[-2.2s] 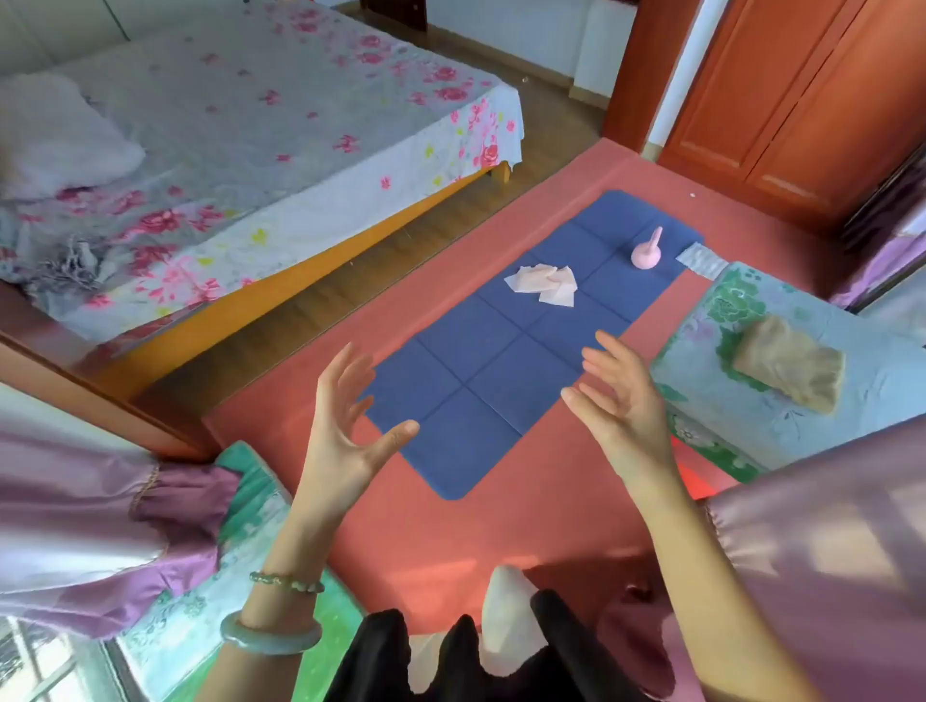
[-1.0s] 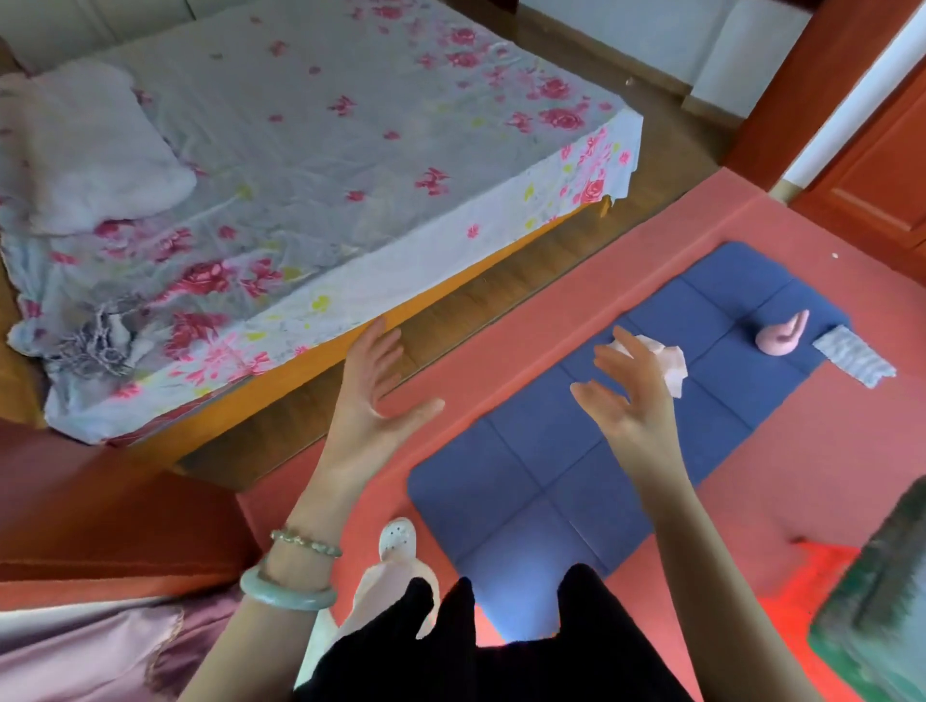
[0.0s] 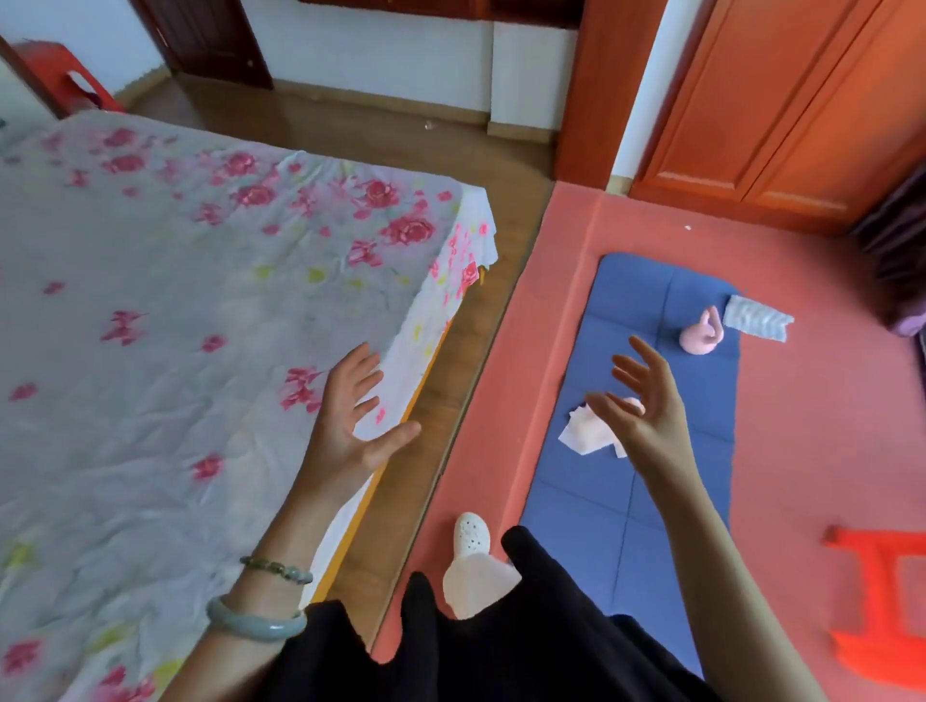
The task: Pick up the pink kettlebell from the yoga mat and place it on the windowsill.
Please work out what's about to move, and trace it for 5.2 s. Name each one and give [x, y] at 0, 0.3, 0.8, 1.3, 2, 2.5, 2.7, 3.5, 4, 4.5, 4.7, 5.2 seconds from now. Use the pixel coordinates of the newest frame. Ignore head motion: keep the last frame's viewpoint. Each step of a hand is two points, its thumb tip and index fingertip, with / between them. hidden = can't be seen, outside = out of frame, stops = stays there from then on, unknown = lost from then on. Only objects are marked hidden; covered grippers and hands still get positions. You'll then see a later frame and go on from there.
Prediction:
pink kettlebell: [702, 334] [702, 334] [702, 334] [702, 334] [702, 334] [702, 334] [702, 334] [702, 334] [699, 336] [698, 335] [700, 314] [732, 205]
left hand: [420, 428]/[378, 346] [460, 261]/[437, 199] [484, 133]/[476, 91] [534, 58]/[539, 36] [683, 13]/outside [740, 13]/[771, 5] [748, 33]/[784, 25] [711, 254]/[737, 251] [704, 312]/[720, 313] [705, 312]/[707, 312] [715, 289]/[717, 290] [752, 163]/[758, 163]
right hand: [590, 394]/[626, 336] [591, 263]/[628, 213] [589, 159]/[625, 114] [618, 99]/[660, 75] [737, 65]/[785, 45] [774, 55]/[822, 59] [783, 61]/[828, 69] [716, 279]/[740, 282] [704, 328]/[725, 330] [707, 328]/[714, 327] [712, 306]/[719, 306] [754, 180]/[767, 181]

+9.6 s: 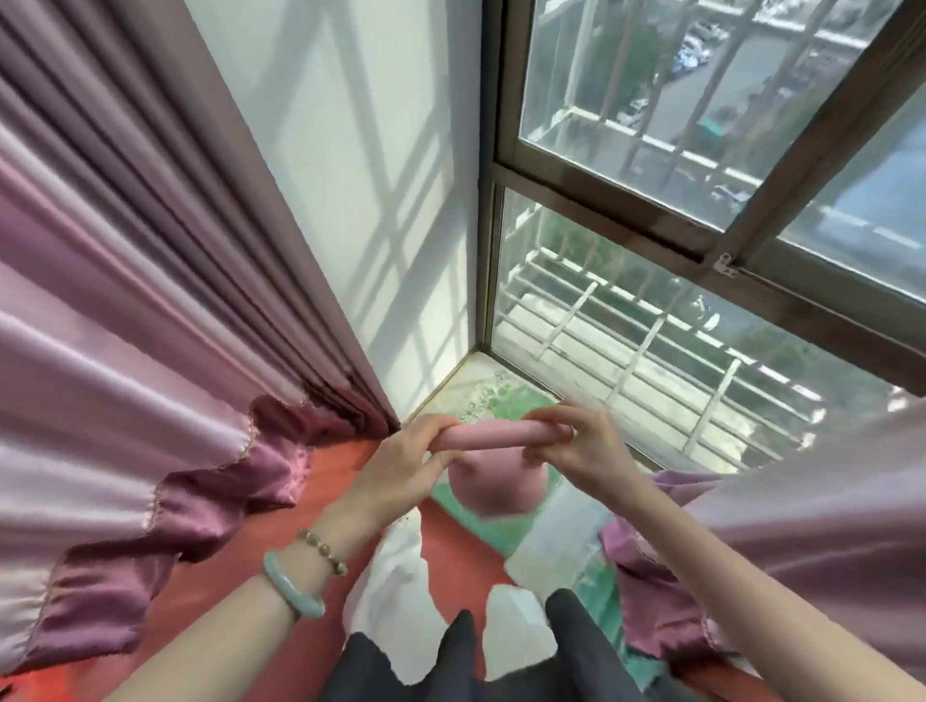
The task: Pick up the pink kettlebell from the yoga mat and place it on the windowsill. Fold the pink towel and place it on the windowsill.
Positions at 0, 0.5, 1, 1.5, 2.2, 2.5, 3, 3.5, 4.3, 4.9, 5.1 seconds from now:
pink kettlebell: [498, 469] [456, 357] [494, 369] [498, 376] [485, 404] [482, 412] [481, 404] [481, 404] [481, 404] hidden hidden
left hand: [466, 450]/[463, 424] [432, 336]/[437, 324] [473, 353]/[483, 352] [480, 366]/[492, 364] [456, 427]/[456, 420] [447, 435]/[460, 420] [459, 393]/[469, 373] [527, 280]/[545, 239] [609, 436]/[750, 427] unknown
right hand: [525, 459]/[520, 422] [471, 358]/[480, 336] [503, 373]/[503, 361] [508, 383]/[505, 375] [480, 447]/[475, 433] [477, 467]/[475, 441] [482, 416]/[487, 405] [559, 336]/[590, 303] [666, 614]/[868, 690] unknown

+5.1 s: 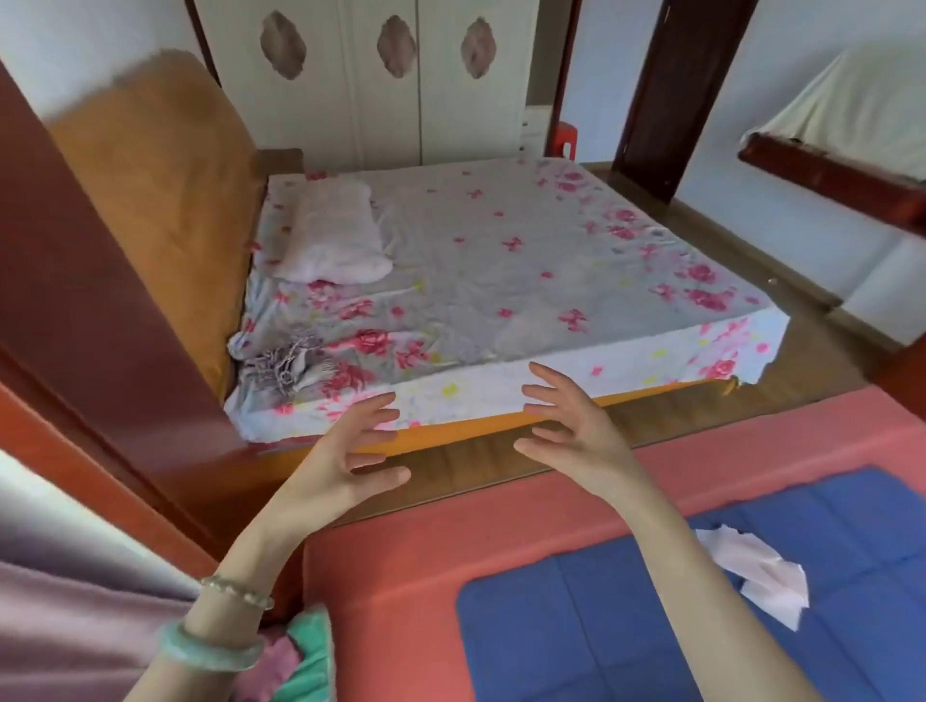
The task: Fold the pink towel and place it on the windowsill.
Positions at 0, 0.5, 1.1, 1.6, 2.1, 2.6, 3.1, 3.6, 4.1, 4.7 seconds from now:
left hand: [413, 475]/[396, 397] [503, 317]/[509, 276] [604, 251]/[628, 227] [745, 235]/[771, 231] [844, 240]/[881, 242] [922, 246]/outside outside outside outside [897, 529]/[907, 549]
right hand: [514, 442]/[524, 366] [586, 333]/[610, 283] [665, 281]/[709, 252] [793, 279]/[842, 260] [891, 287]/outside outside outside outside outside [880, 520]/[891, 537]

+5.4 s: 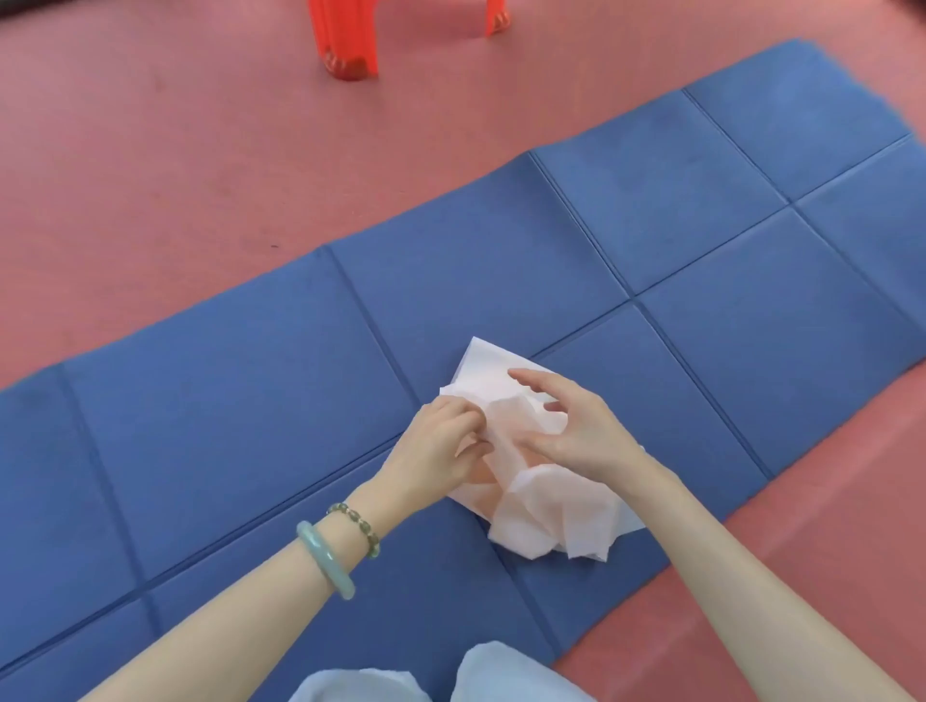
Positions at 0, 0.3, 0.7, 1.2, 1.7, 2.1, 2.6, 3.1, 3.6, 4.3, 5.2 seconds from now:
pale pink towel: [524, 463] [539, 487] hidden hidden hidden hidden hidden hidden hidden hidden hidden
left hand: [482, 447]/[471, 448] [489, 356]/[486, 368] unknown
right hand: [517, 433]/[506, 375] [556, 390]/[561, 387] unknown

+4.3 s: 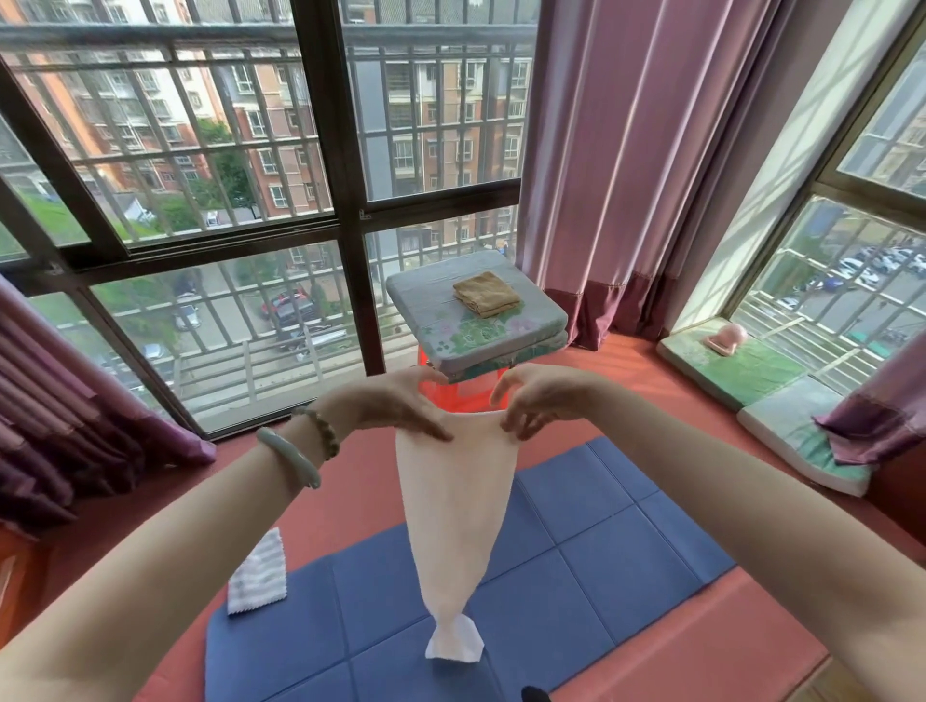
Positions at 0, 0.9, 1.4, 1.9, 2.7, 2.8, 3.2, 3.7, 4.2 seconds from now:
pale pink towel: [454, 507] [470, 464] [476, 453] [469, 459] [535, 422] [538, 425] [495, 506] [483, 491] [496, 465]
left hand: [456, 441]/[452, 390] [435, 405]/[440, 364] [454, 350]/[456, 329] [448, 355]/[446, 344] [507, 468]/[511, 460] [508, 468]/[516, 461] [515, 400]/[526, 392] [470, 461]/[477, 392] [458, 385]/[436, 361]
right hand: [508, 429]/[490, 407] [515, 365]/[496, 335] [536, 363]/[514, 342] [501, 387]/[498, 362] [546, 215]/[546, 230] [573, 216]/[571, 226] [556, 373]/[554, 424] [524, 429]/[514, 420] [531, 383]/[561, 379]

